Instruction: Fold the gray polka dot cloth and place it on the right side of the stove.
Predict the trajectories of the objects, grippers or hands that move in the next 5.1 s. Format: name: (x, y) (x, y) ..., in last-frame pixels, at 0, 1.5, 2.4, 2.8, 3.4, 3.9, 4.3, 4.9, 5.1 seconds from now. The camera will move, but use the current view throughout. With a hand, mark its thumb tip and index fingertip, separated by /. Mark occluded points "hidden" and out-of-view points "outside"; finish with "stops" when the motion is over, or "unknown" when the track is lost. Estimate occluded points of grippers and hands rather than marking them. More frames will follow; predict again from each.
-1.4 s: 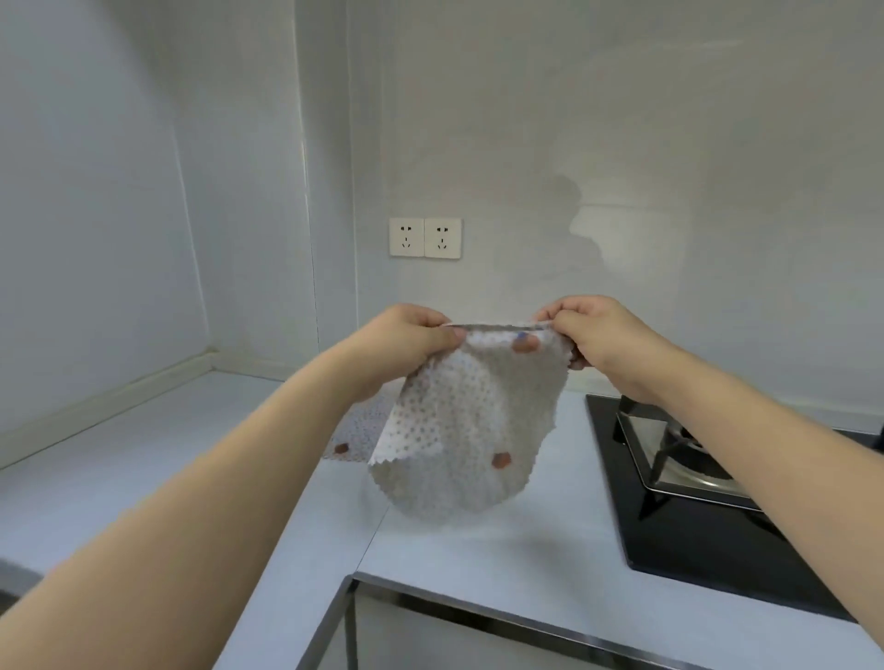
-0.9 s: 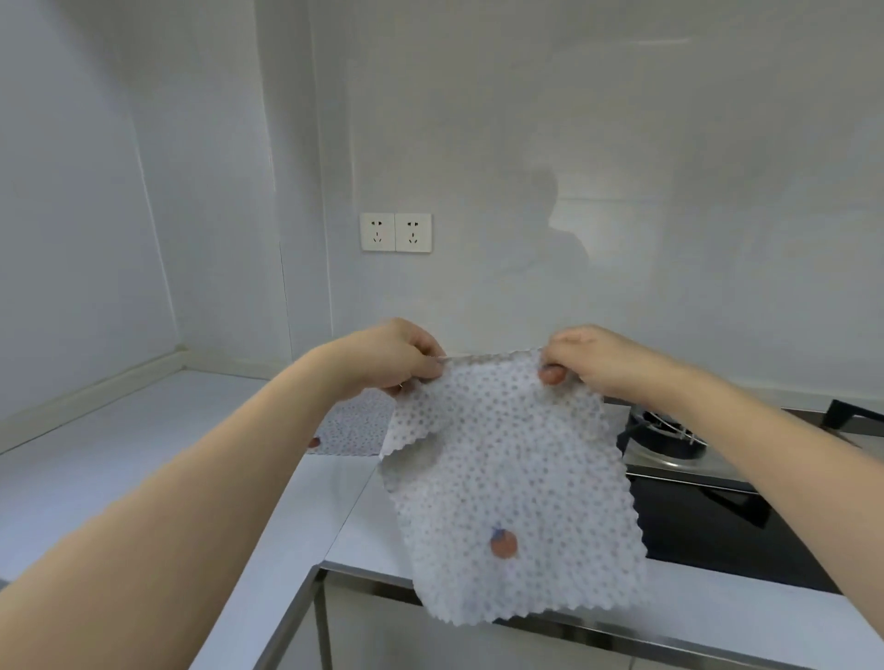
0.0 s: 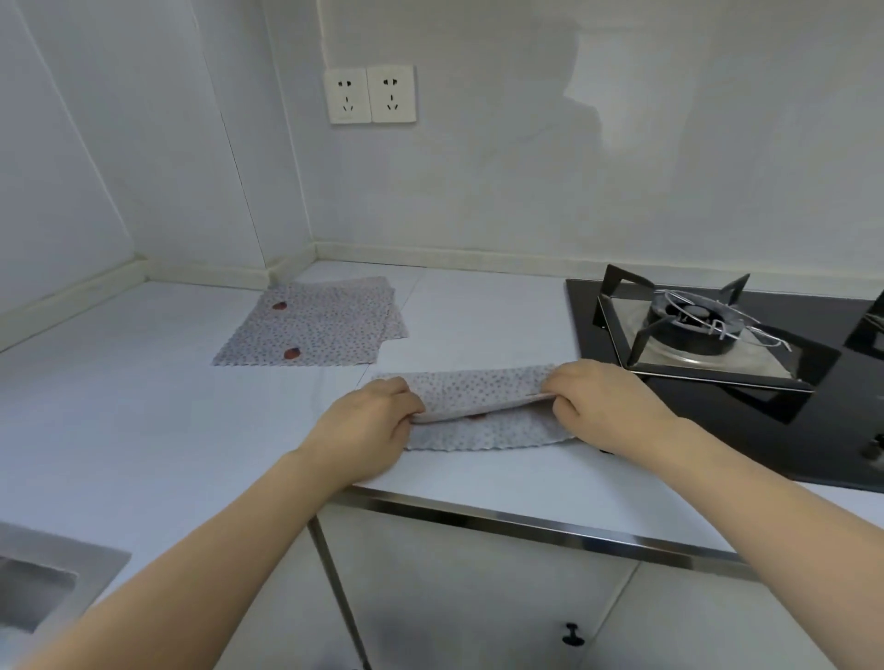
gray polka dot cloth: (477, 405) (468, 413) (485, 370) (494, 353) (472, 409) (467, 405) (460, 401) (453, 394) (450, 395)
left hand: (404, 416)/(414, 423) (371, 404)/(386, 409) (396, 330)/(382, 342) (381, 325)/(382, 319) (381, 371)/(357, 386) (375, 373)/(368, 382) (371, 377)/(361, 377) (366, 360)/(354, 381) (367, 362)/(351, 383)
right hand: (563, 397)/(551, 397) (539, 430)/(541, 430) (585, 319)/(577, 309) (596, 300)/(598, 305) (570, 362)/(575, 362) (548, 351)/(544, 360) (543, 343)/(532, 353) (534, 353)/(524, 344) (514, 355)/(508, 329)

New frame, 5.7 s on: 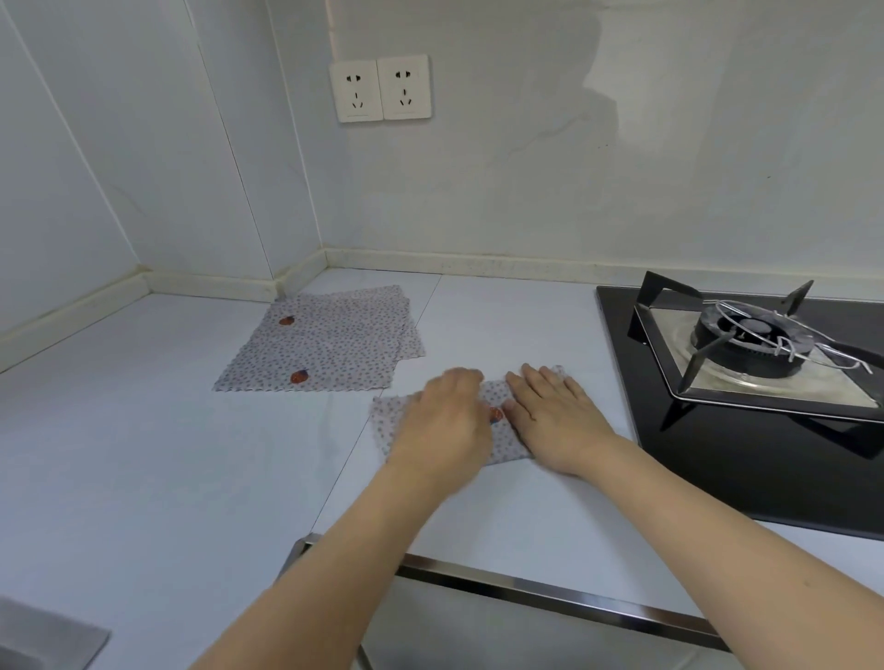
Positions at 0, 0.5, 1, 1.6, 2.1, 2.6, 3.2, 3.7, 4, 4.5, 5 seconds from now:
gray polka dot cloth: (493, 423) (469, 427) (462, 444) (473, 464) (489, 432) (498, 427) (502, 402) (510, 428) (508, 440) (578, 375) (571, 355)
left hand: (478, 400)/(472, 378) (427, 416)/(420, 381) (339, 451)/(376, 444) (351, 557)/(397, 508) (467, 390)/(438, 404) (482, 388)/(452, 399) (507, 460)/(501, 437) (494, 418)/(464, 409) (499, 410)/(478, 400) (531, 306)/(534, 332) (531, 308)/(529, 336)
right hand: (511, 398)/(509, 368) (509, 400)/(507, 366) (379, 575)/(421, 507) (443, 534)/(454, 537) (535, 392)/(537, 408) (539, 401)/(544, 406) (544, 403)/(558, 398) (549, 410)/(570, 422) (552, 421)/(556, 425) (636, 316)/(611, 319) (618, 313)/(613, 339)

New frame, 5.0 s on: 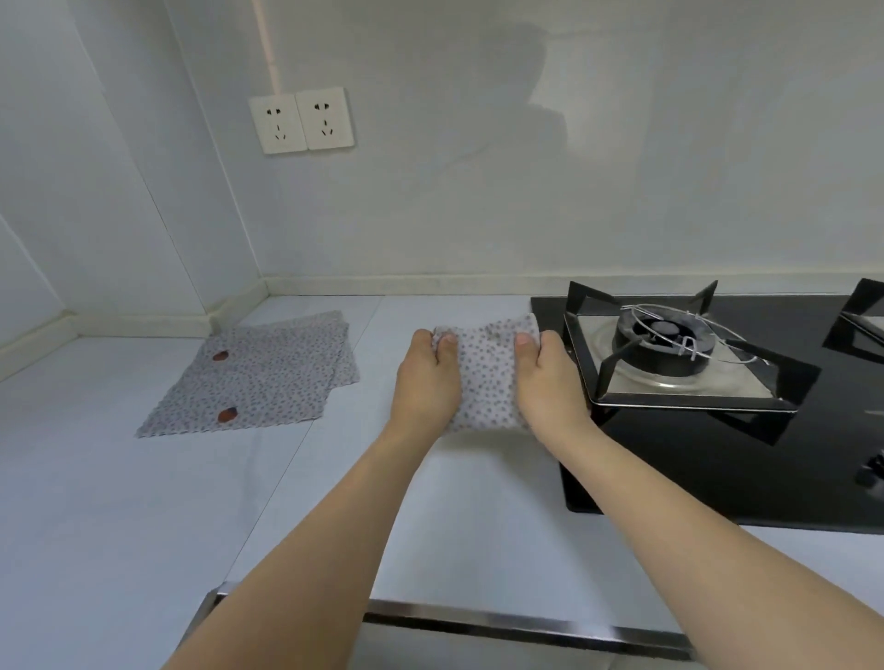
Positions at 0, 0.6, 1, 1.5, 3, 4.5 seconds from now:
gray polka dot cloth: (486, 374) outside outside outside outside outside
left hand: (445, 332)/(444, 359) (577, 137)/(579, 167) (857, 83)/(854, 127) outside outside outside
right hand: (526, 331)/(525, 356) (696, 140)/(678, 180) outside outside outside outside

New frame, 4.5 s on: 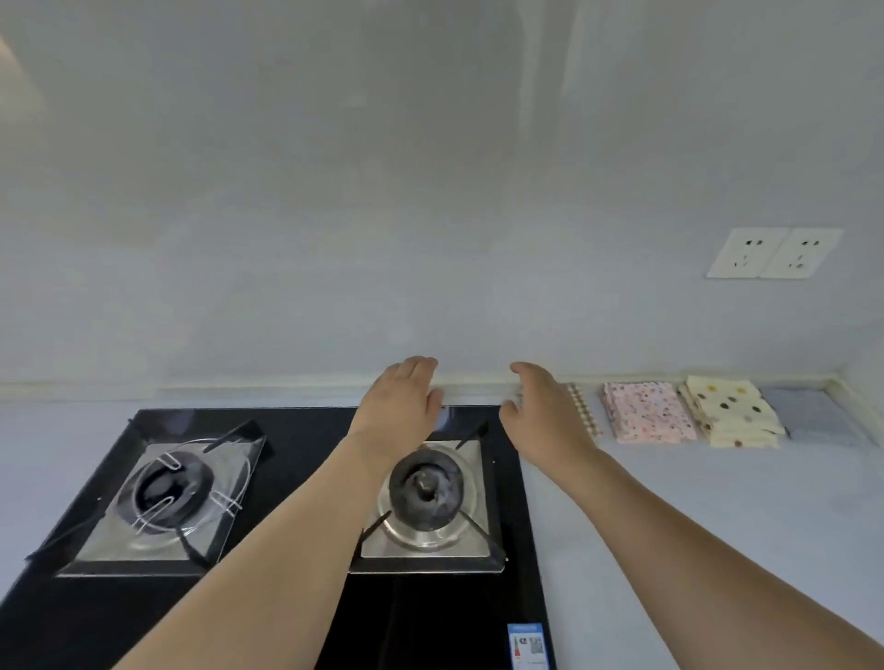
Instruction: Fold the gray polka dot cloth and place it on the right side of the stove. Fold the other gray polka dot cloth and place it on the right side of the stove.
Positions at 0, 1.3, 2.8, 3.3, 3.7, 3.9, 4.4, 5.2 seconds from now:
left hand: (438, 384)/(434, 355) outside outside outside outside outside outside outside
right hand: (507, 398)/(515, 360) outside outside outside outside outside outside outside

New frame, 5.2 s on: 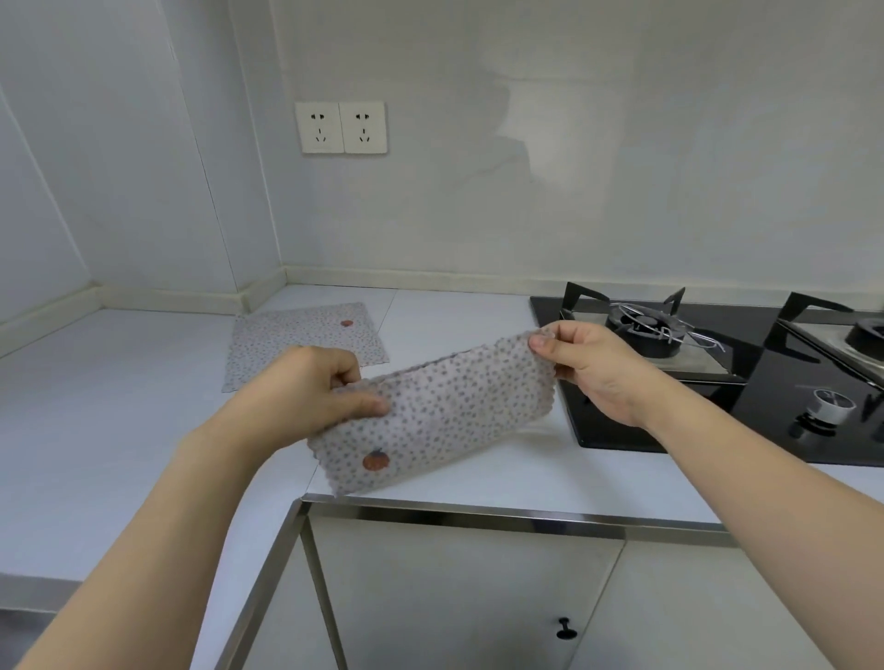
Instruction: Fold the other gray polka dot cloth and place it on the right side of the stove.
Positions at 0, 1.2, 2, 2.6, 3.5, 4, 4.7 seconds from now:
gray polka dot cloth: (437, 412) (434, 422) (425, 423) (429, 423) (424, 427) (423, 430) (444, 413)
left hand: (390, 402)/(348, 401) (361, 410)/(345, 415) (353, 408)/(342, 414) (354, 416)/(343, 411) (346, 455)/(360, 414) (335, 513)/(352, 475) (409, 376)/(402, 388)
right hand: (529, 342)/(533, 350) (502, 362)/(496, 368) (435, 400)/(439, 374) (461, 395)/(461, 368) (463, 391)/(452, 356) (406, 478)/(430, 484) (476, 382)/(481, 400)

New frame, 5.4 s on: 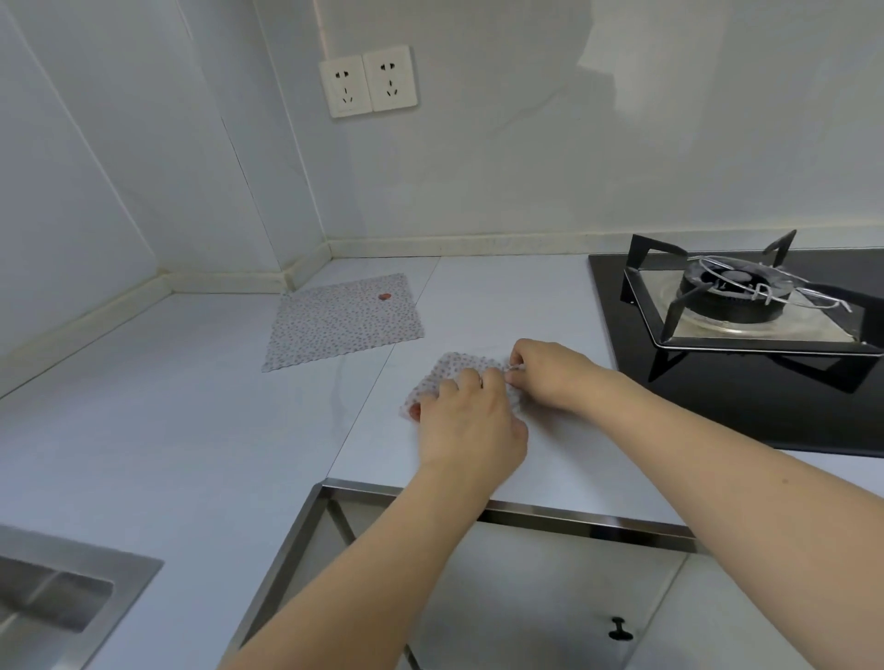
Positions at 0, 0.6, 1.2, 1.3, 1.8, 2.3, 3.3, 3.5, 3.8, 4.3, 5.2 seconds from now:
gray polka dot cloth: (464, 373) (466, 386) (477, 408) (479, 410) (555, 335) (579, 219) outside outside outside outside outside
left hand: (510, 409)/(486, 389) (481, 430)/(481, 412) (448, 368)/(435, 392) (460, 341)/(447, 379) (499, 282)/(511, 310) (539, 175)/(530, 207) outside outside outside outside outside
right hand: (506, 371)/(515, 369) (508, 370)/(515, 363) (506, 379)/(529, 386) (507, 368)/(519, 362) (582, 282)/(552, 305) (617, 166)/(611, 203) outside outside outside outside outside

